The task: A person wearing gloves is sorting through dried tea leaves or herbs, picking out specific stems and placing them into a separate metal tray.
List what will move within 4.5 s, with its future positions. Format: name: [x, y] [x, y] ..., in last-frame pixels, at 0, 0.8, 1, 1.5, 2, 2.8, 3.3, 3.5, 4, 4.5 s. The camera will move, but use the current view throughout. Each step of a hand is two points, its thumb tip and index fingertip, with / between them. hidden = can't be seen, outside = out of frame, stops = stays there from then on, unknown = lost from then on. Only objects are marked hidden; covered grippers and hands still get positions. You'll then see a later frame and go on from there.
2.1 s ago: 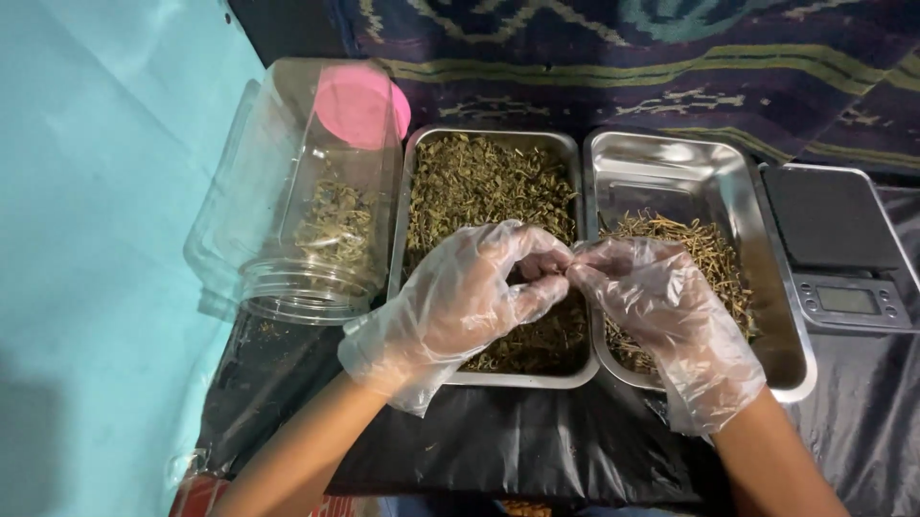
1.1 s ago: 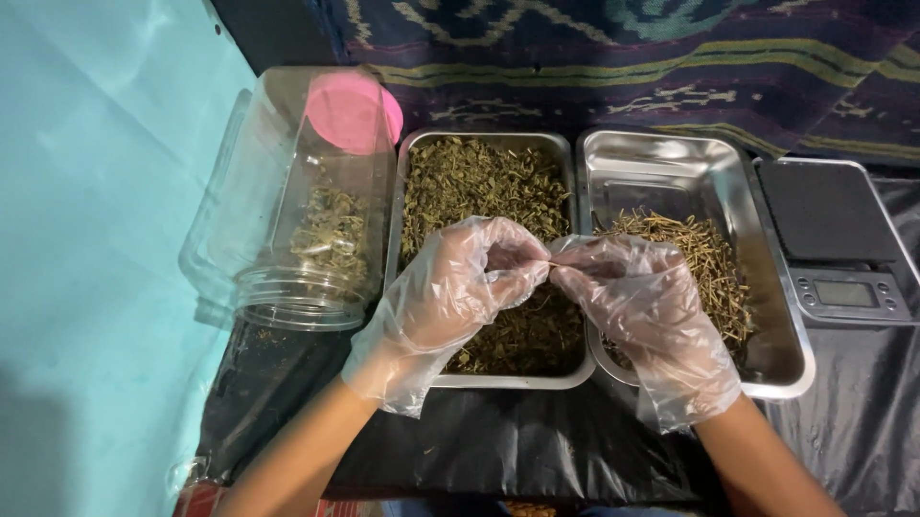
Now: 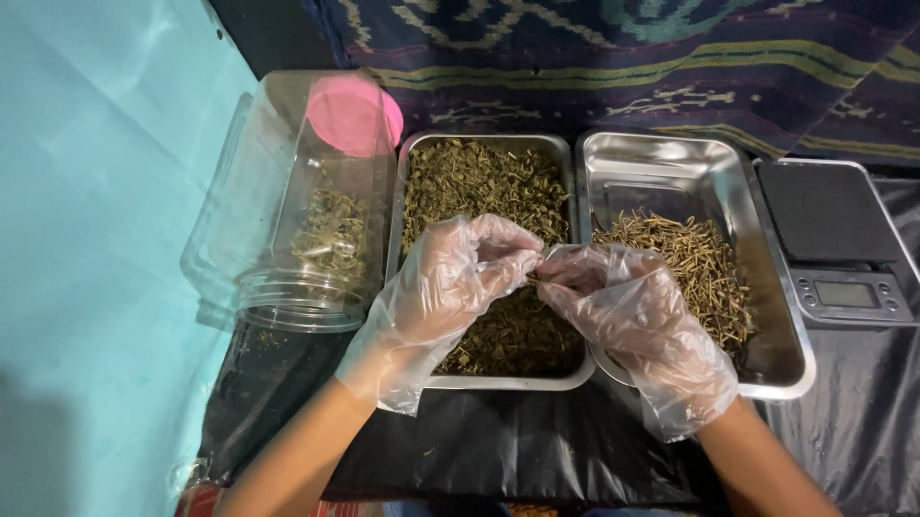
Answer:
left hand: [517, 271]/[490, 217] [517, 262]/[528, 250] [525, 274]/[535, 267] [543, 280]/[545, 281] [522, 254]/[528, 248] [520, 256]/[525, 246] [548, 286]/[548, 265] [538, 284]/[539, 281] [528, 276]/[527, 271] [458, 251]/[471, 238]
right hand: [531, 293]/[539, 269] [719, 167]/[653, 198] [698, 188]/[677, 176] [607, 288]/[594, 259] [677, 242]/[676, 224] [540, 281]/[535, 278] [547, 272]/[549, 269] [554, 263]/[566, 274] [566, 285]/[569, 287] [543, 309]/[535, 295]

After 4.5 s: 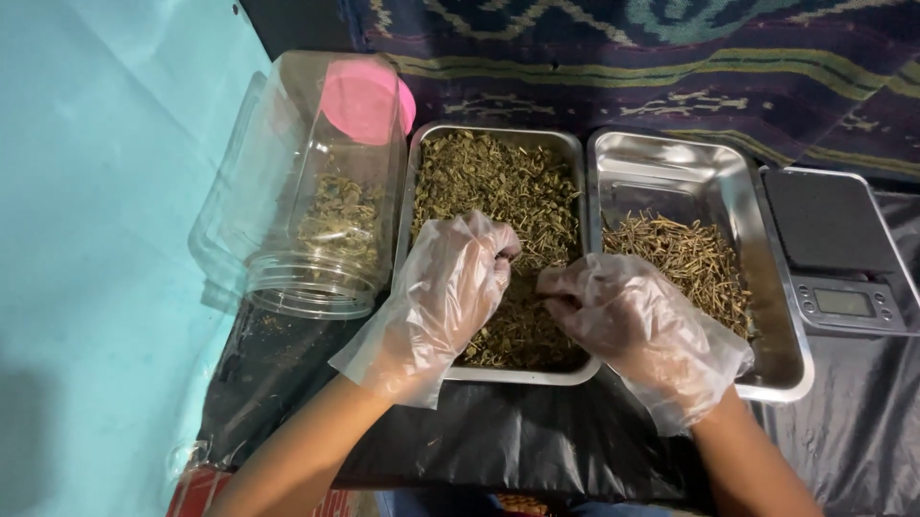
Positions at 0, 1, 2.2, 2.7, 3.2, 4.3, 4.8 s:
left hand: [467, 245]/[481, 232] [489, 230]/[491, 228] [548, 276]/[545, 268] [493, 234]/[504, 247] [502, 221]/[507, 213] [519, 249]/[525, 243] [487, 241]/[512, 243]
right hand: [551, 307]/[543, 292] [558, 240]/[526, 203] [789, 218]/[641, 177] [727, 277]/[683, 231] [612, 215]/[540, 244] [716, 185]/[590, 216] [565, 234]/[548, 205]

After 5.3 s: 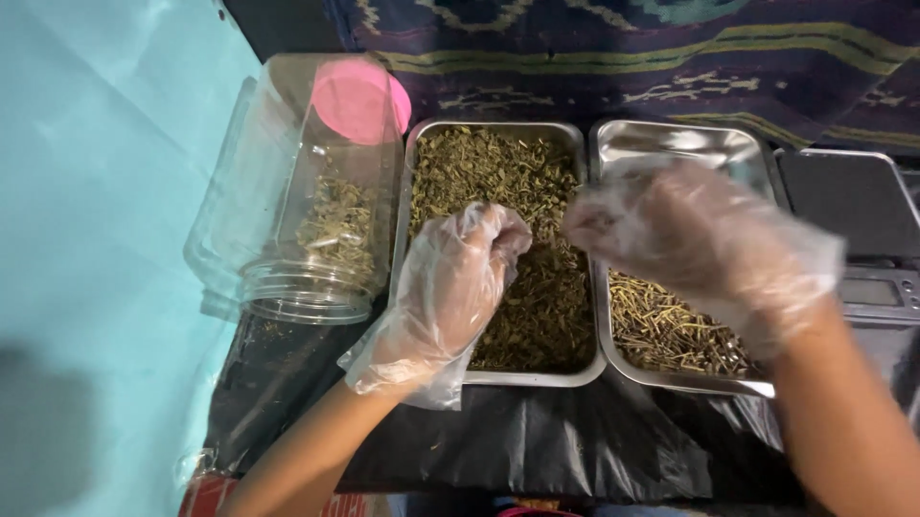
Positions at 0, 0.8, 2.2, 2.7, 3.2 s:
left hand: [508, 239]/[522, 244] [517, 226]/[512, 217] [508, 216]/[504, 206] [500, 204]/[500, 199] [500, 201]/[501, 196]
right hand: [571, 241]/[573, 234] [590, 293]/[516, 286] [606, 240]/[539, 238] [521, 316]/[551, 307] [640, 225]/[555, 213]

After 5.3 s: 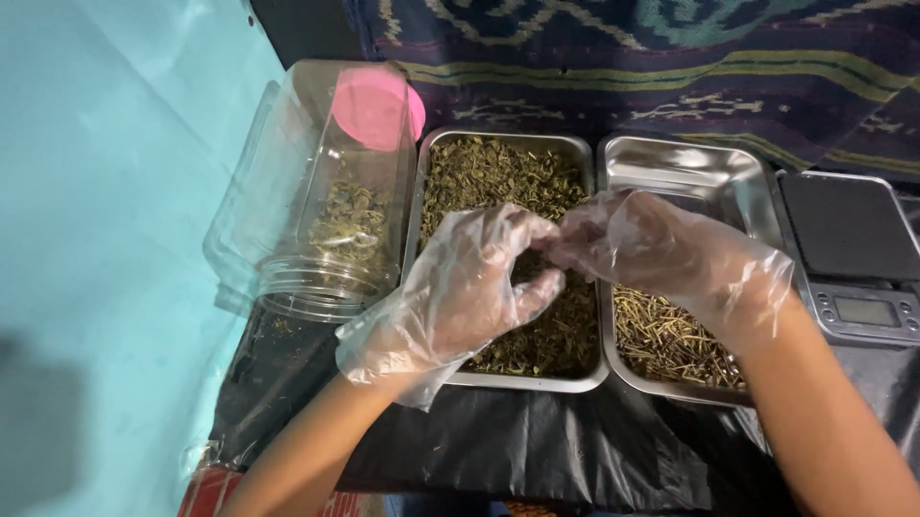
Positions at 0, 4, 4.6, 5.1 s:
left hand: [557, 269]/[549, 237] [513, 226]/[521, 215] [511, 217]/[520, 210] [522, 238]/[525, 242]
right hand: [613, 202]/[584, 226] [603, 232]/[573, 219] [564, 238]/[548, 234] [660, 211]/[597, 209]

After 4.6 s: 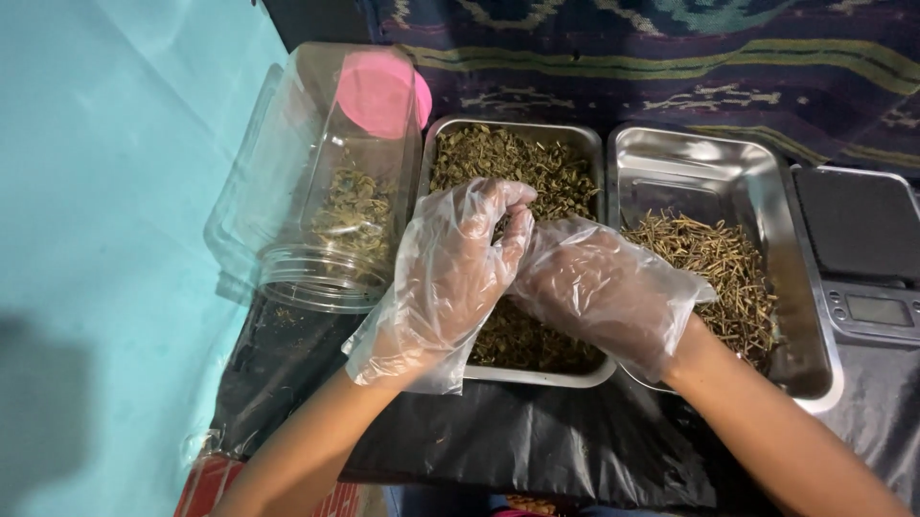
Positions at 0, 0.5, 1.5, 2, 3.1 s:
left hand: [521, 206]/[531, 199] [532, 228]/[535, 232] [534, 224]/[535, 227] [524, 236]/[524, 238] [542, 249]/[545, 244]
right hand: [573, 230]/[558, 224] [674, 202]/[608, 200] [661, 248]/[691, 279] [574, 257]/[578, 236] [781, 183]/[659, 219]

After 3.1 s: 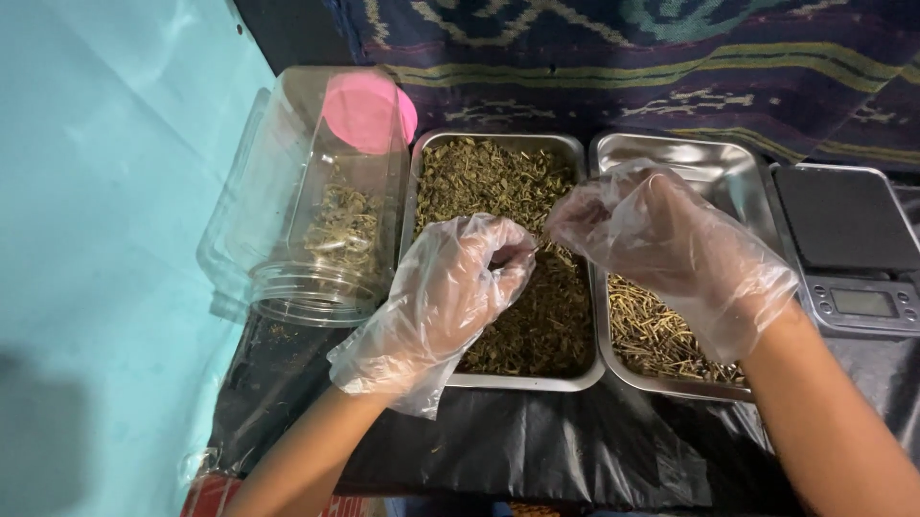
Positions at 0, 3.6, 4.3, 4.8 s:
left hand: [523, 254]/[524, 249] [494, 213]/[499, 202] stops
right hand: [748, 180]/[637, 220] [571, 252]/[489, 268] [611, 253]/[511, 281] [534, 278]/[541, 294]

